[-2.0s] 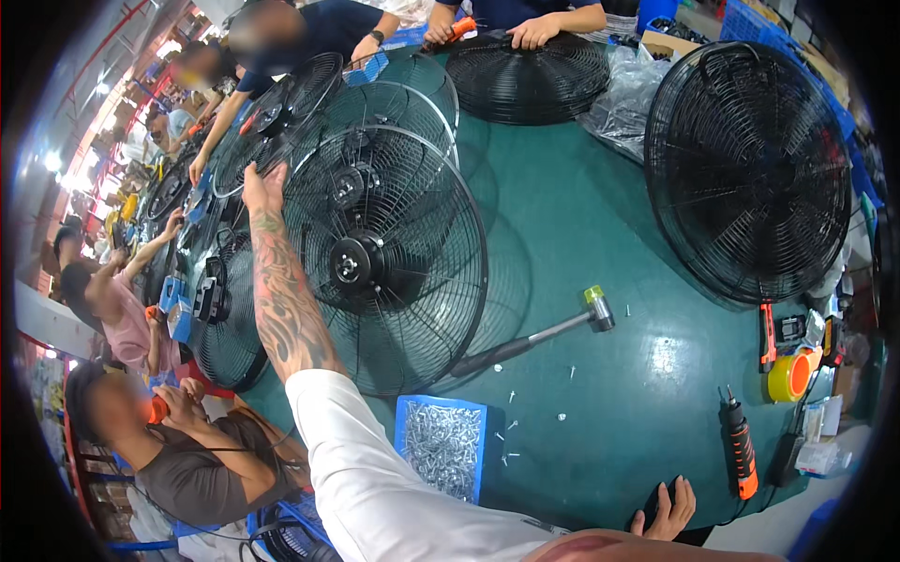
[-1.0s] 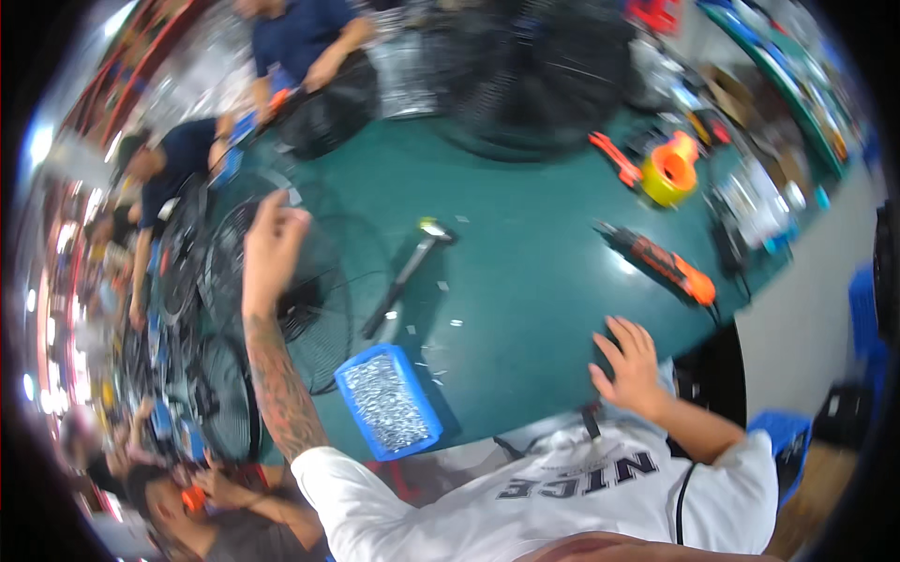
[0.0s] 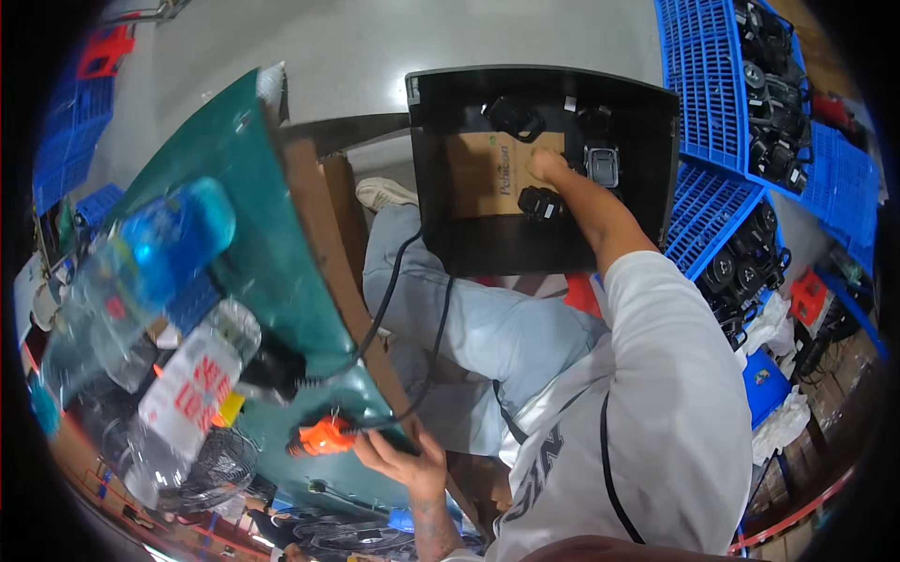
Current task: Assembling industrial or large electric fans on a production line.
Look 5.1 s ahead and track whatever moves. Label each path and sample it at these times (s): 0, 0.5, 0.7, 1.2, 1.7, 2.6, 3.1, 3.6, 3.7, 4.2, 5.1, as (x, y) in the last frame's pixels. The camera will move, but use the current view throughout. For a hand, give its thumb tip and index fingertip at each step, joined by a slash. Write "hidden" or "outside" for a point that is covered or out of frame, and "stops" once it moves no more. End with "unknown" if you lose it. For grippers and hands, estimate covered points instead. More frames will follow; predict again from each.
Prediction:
black fan motor with handle: (515, 118) (515, 118) (496, 120) (515, 224) (472, 556) (401, 522) (403, 518) (401, 516) (399, 521) (402, 507) (399, 509)
round black wire fan grille: (168, 428) (168, 428) (168, 428) (168, 428) (168, 428) hidden hidden hidden hidden (186, 459) outside
left hand: (416, 430)/(368, 431) (421, 449)/(376, 452) (425, 451)/(377, 455) (434, 415)/(378, 423) (490, 502)/(423, 498) (439, 481)/(400, 497) (444, 476)/(403, 498) (441, 480)/(403, 496) (440, 483)/(401, 497) (447, 483)/(403, 491) (424, 549)/(392, 517)
right hand: (524, 169)/(530, 166) (529, 144)/(533, 135) (512, 158)/(511, 144) (520, 243)/(513, 236) (416, 545)/(408, 529) (433, 514)/(368, 507) (436, 503)/(376, 506) (434, 500)/(377, 504) (436, 505)/(377, 509) (221, 483)/(206, 482) outside

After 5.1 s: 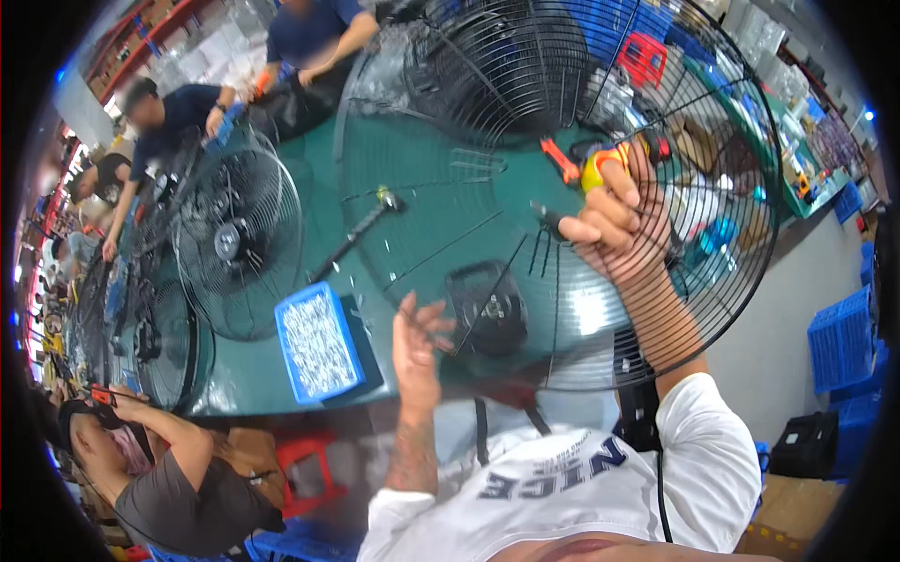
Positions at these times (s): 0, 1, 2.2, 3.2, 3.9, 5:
round black wire fan grille: (557, 197) (488, 325) stops
orange and black electric screwdriver: (562, 228) (562, 228) (562, 228) (550, 244) (613, 255) (654, 250)
small bunch of silver screws: hidden hidden (314, 354) (288, 353) (291, 359) (291, 342)
left hand: (423, 341)/(411, 296) (339, 372)/(384, 351) (323, 366)/(314, 352) (278, 339)/(289, 339) (277, 337)/(291, 347) (302, 334)/(300, 362)
right hand: (635, 148)/(640, 202) (621, 301)/(585, 290) (646, 245)/(627, 254) (648, 258)/(630, 261) (711, 258)/(703, 252) (688, 191)/(679, 181)

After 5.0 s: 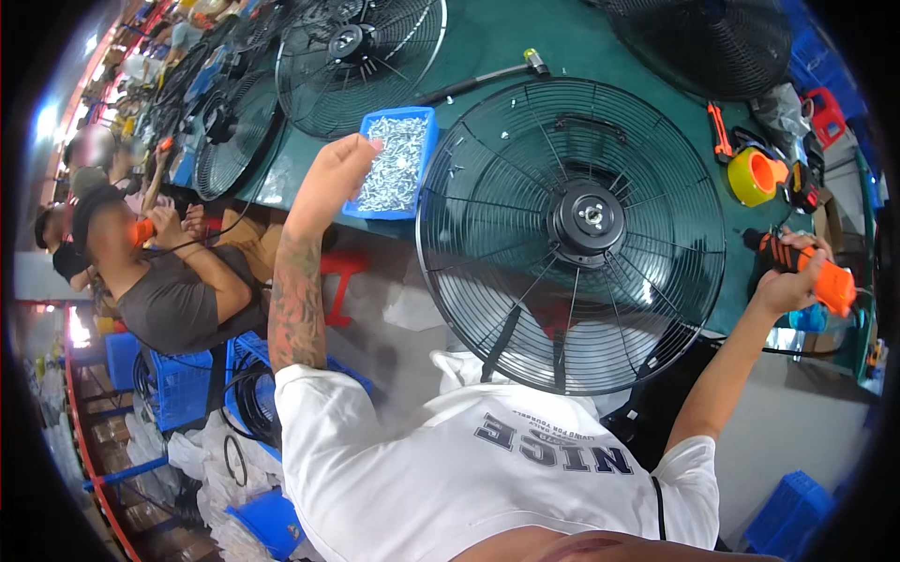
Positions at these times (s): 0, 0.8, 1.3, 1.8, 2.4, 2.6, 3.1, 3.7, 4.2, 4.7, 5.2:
orange and black electric screwdriver: (802, 268) (738, 299) (710, 245) (709, 145) (680, 108) (668, 96) (653, 78) (713, 141) (666, 118) (672, 118) (682, 160)
small bunch of silver screws: (368, 148) (599, 312) (587, 298) hidden hidden hidden hidden hidden hidden hidden (486, 201)
left hand: (384, 144)/(368, 172) (586, 318)/(603, 306) (579, 306)/(592, 285) (388, 158)/(404, 145) (395, 148)/(403, 150) (403, 147)/(411, 149) (415, 139)/(422, 140) (425, 142)/(434, 141) (442, 144)/(444, 141) (442, 138)/(448, 139) (490, 202)/(512, 183)
right hand: (821, 254)/(818, 238) (795, 475)/(821, 373) (810, 413)/(791, 283) (720, 102)/(704, 111) (680, 99)/(685, 110) (669, 96)/(670, 99) (671, 99)/(662, 91) (670, 123)/(663, 118) (695, 134)/(664, 116) (731, 131)/(672, 92) (871, 218)/(802, 111)

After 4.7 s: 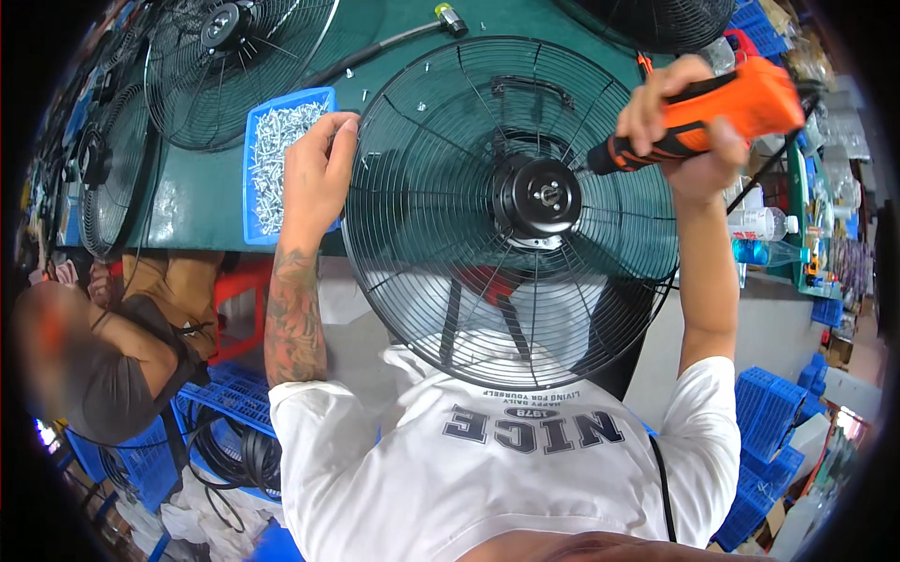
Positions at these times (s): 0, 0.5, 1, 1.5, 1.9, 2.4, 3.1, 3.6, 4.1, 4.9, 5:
orange and black electric screwdriver: (696, 119) (750, 206) (720, 306) (711, 307) (707, 216) (625, 81) (623, 91) (618, 90) (714, 234) (690, 266) (688, 266)
small bunch of silver screws: hidden (430, 204) (518, 280) (517, 286) hidden hidden hidden hidden (497, 247) (500, 261) (499, 259)
left hand: (350, 124)/(355, 124) (438, 206)/(457, 176) (516, 292)/(527, 260) (529, 301)/(518, 279) (430, 232)/(443, 178) (361, 138)/(362, 143) (359, 136)/(365, 142) (331, 141)/(343, 132) (493, 254)/(485, 242) (497, 271)/(492, 259) (495, 269)/(492, 258)
right hand: (736, 129)/(663, 71) (871, 260)/(837, 157) (843, 370)/(832, 267) (825, 385)/(815, 271) (834, 286)/(772, 140) (633, 35)/(591, 27) (597, 78)/(563, 52) (579, 71)/(561, 49) (841, 335)/(794, 172) (802, 390)/(747, 228) (801, 391)/(743, 227)

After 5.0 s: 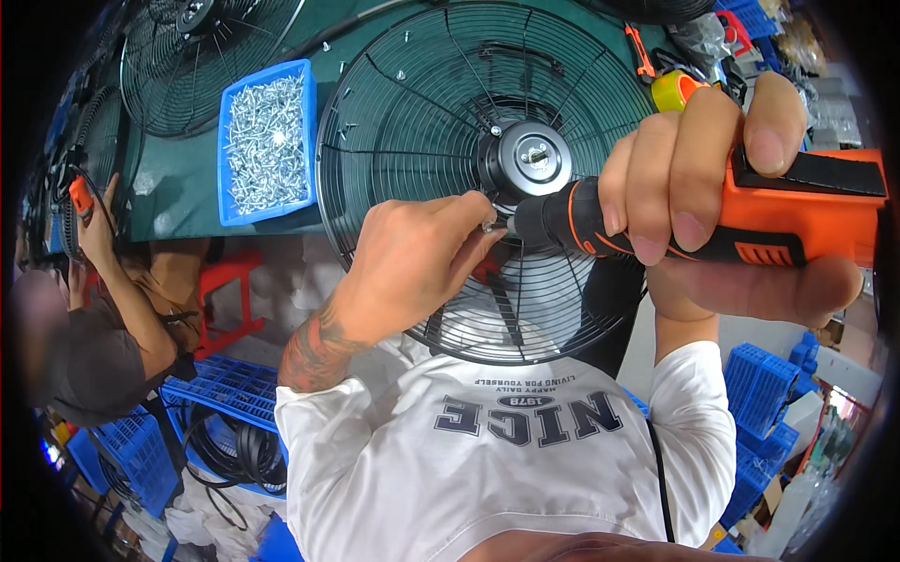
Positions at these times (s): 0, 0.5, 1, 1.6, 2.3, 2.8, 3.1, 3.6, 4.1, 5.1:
orange and black electric screwdriver: (710, 214) (685, 181) (634, 139) (629, 133) (741, 261) (750, 277) (746, 258) (732, 183) (725, 177) (755, 126)
small bunch of silver screws: (488, 226) (424, 180) (357, 135) (420, 174) (492, 223) (499, 233) (496, 235) hidden hidden hidden
left hand: (484, 238)/(480, 225) (440, 178)/(429, 149) (362, 142)/(376, 96) (349, 127)/(400, 114) (496, 234)/(491, 218) (505, 244)/(500, 228) (502, 247)/(498, 229) (341, 117)/(310, 88) (336, 118)/(319, 93) (315, 137)/(315, 99)
right hand: (832, 357)/(774, 164) (791, 261)/(671, 108) (654, 181)/(565, 102) (621, 196)/(545, 118) (831, 368)/(794, 206) (809, 371)/(769, 233) (808, 332)/(744, 200) (761, 209)/(691, 134) (745, 241)/(668, 159) (755, 97)/(724, 63)

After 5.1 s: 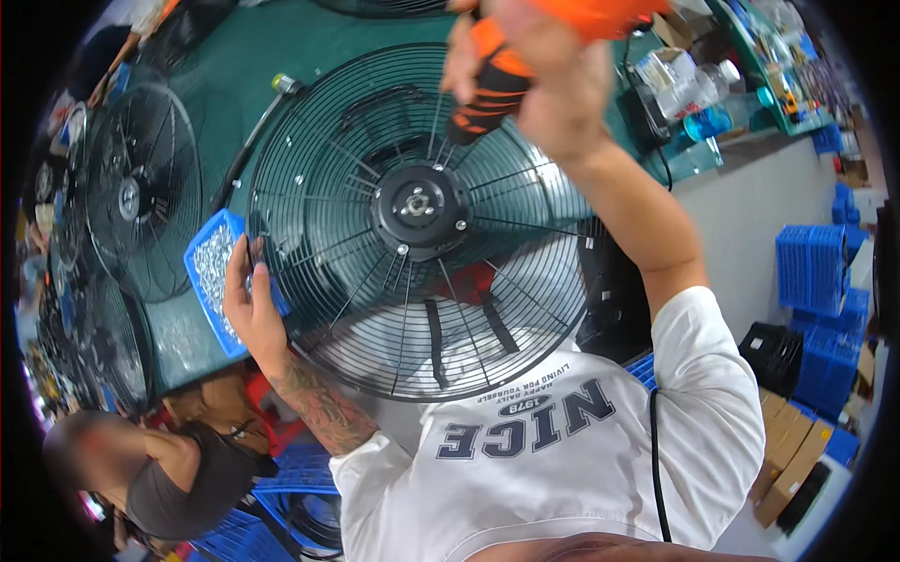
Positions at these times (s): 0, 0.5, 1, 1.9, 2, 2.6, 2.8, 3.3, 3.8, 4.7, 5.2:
black fan motor with handle: (419, 207) (419, 207) (419, 207) (419, 207) (419, 207) (417, 197) (403, 209) (77, 146) hidden (64, 145) hidden
round black wire fan grille: (420, 218) (419, 220) (417, 222) (421, 219) (417, 218) (423, 200) (410, 209) (82, 196) (50, 150) (68, 148) hidden
orange and black electric screwdriver: (534, 49) (448, 34) (426, 36) (453, 75) (453, 68) outside (568, 28) (522, 79) (544, 100) stops
left hand: (258, 267)/(243, 238) (248, 275)/(233, 242) (248, 279)/(233, 246) (264, 261)/(245, 243) (263, 264)/(244, 247) (325, 303)/(342, 273) (315, 317)/(326, 284) (80, 285)/(94, 251) (51, 194)/(56, 184) (60, 195)/(76, 208) (143, 134)/(134, 132)
right hand: (507, 16)/(475, 2) (393, 73)/(417, 72) (384, 98)/(396, 80) (404, 83)/(393, 68) (407, 86)/(393, 71) outside (602, 24)/(573, 22) (559, 86)/(521, 97) (481, 239)/(481, 192) (479, 236)/(479, 192) (463, 233)/(470, 197)

